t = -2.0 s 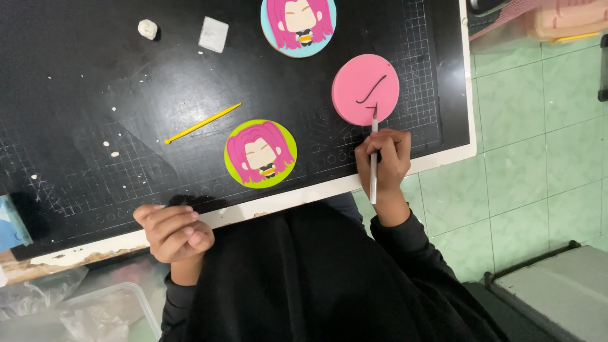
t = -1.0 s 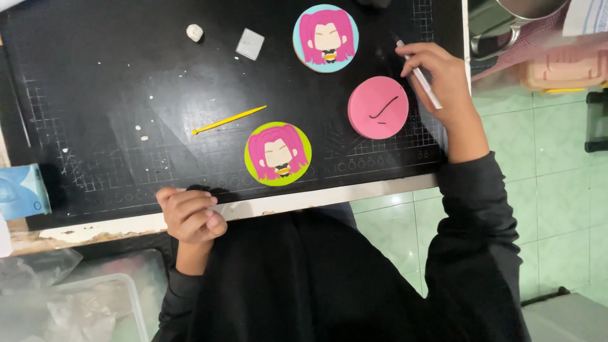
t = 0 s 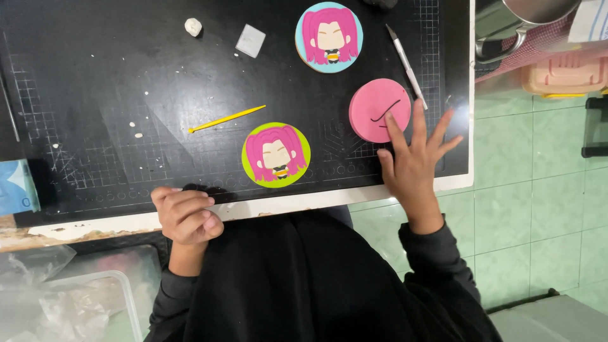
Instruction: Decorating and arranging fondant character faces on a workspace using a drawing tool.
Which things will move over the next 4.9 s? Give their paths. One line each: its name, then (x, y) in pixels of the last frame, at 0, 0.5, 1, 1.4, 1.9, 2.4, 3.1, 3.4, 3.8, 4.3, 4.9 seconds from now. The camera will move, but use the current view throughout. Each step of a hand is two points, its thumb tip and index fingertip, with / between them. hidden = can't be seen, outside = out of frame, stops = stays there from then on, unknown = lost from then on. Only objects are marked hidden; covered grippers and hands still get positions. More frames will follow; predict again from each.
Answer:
short black fondant strip: (383, 126) (381, 131) (379, 136) hidden hidden hidden hidden (371, 127) (372, 136) (377, 124) (380, 124)
right hand: (378, 152)/(385, 112) (369, 163)/(377, 125) (373, 169)/(375, 138) (399, 141)/(389, 124) (410, 145)/(374, 131) (400, 131)/(362, 120) (404, 153)/(372, 136) (403, 150)/(381, 132) (397, 163)/(374, 142) (396, 137)/(382, 129) (401, 141)/(384, 133)

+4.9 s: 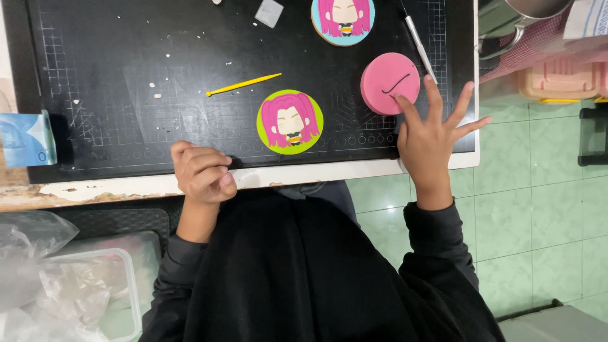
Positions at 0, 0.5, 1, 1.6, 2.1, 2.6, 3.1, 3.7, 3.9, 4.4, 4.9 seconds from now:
short black fondant strip: (392, 96) (389, 95) (384, 98) (301, 126) (293, 123) (288, 124) stops
left hand: (232, 174)/(225, 172) (228, 157)/(227, 156) (223, 140)/(225, 138) (305, 164)/(272, 112) (300, 157)/(273, 111) (304, 162)/(279, 115) (297, 152)/(276, 115) (305, 161)/(286, 123) (305, 162)/(287, 121) (306, 161)/(287, 120) (306, 160)/(283, 117)
right hand: (414, 109)/(397, 102) (405, 99)/(397, 93) (391, 103)/(391, 105) (307, 121)/(310, 122) (301, 120)/(300, 123) (306, 120)/(296, 125) (304, 120)/(296, 125) (301, 121)/(294, 124) (300, 121)/(293, 125) (309, 121)/(291, 123) (310, 122)/(293, 121)

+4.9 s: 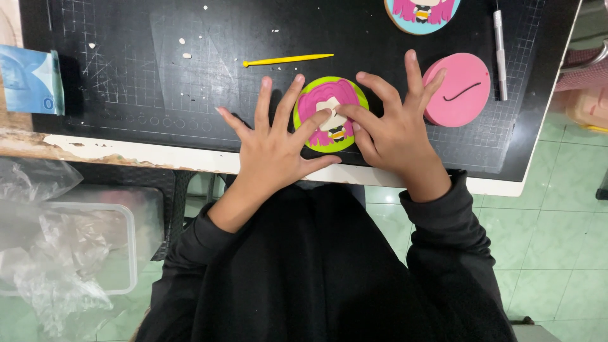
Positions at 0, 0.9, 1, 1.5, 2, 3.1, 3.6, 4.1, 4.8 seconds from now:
left hand: (345, 158)/(331, 105) (347, 157)/(329, 108) (345, 157)/(328, 109) (346, 158)/(328, 108) (346, 159)/(328, 101) (345, 159)/(325, 105) (306, 178)/(299, 145) (297, 183)/(295, 149) (288, 179)/(291, 149)
right hand: (361, 118)/(342, 112) (367, 117)/(348, 112) (365, 117)/(349, 112) (364, 118)/(349, 111) (360, 119)/(347, 111) (362, 111)/(356, 109) (370, 139)/(351, 121) (348, 152)/(336, 131) (350, 170)/(352, 151)

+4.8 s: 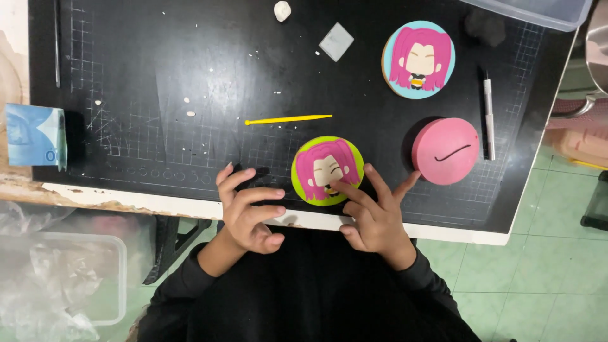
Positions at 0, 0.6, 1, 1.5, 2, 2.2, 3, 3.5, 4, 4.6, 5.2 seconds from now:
right hand: (342, 234)/(345, 210) (340, 231)/(342, 204) (339, 230)/(341, 201) (345, 232)/(342, 201) (342, 216)/(346, 188) (343, 215)/(346, 188) (344, 220)/(347, 193) (343, 222)/(347, 188) (342, 228)/(345, 194) (343, 226)/(348, 193) (336, 229)/(343, 197)

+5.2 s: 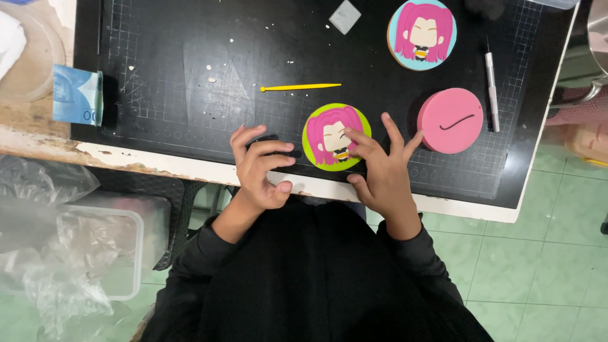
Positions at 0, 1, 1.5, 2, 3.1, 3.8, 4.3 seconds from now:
right hand: (345, 178)/(352, 154) (345, 189)/(352, 159) (352, 172)/(356, 150) (383, 178)/(381, 170) (429, 155)/(442, 117) (444, 163)/(456, 124) (427, 162)/(449, 126)

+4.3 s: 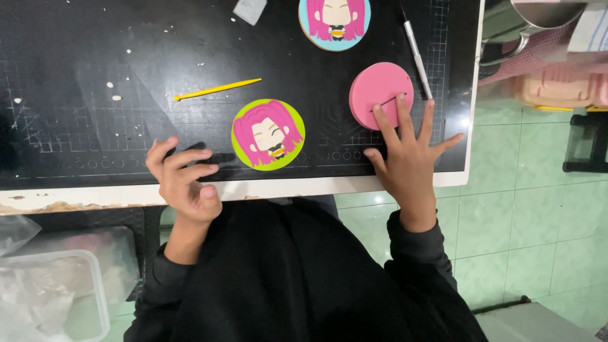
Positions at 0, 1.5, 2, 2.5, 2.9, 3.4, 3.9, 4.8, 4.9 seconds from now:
left hand: (207, 190)/(215, 169) (205, 202)/(213, 179) (201, 198)/(212, 178) (202, 196)/(209, 176) (200, 192)/(206, 176) stops
right hand: (359, 146)/(373, 107) (357, 147)/(369, 107) (356, 149)/(366, 113) (355, 155)/(365, 118) (355, 156)/(374, 113) (363, 144)/(377, 106) (361, 126)/(378, 89) (372, 152)/(378, 125) (362, 151)/(369, 119)

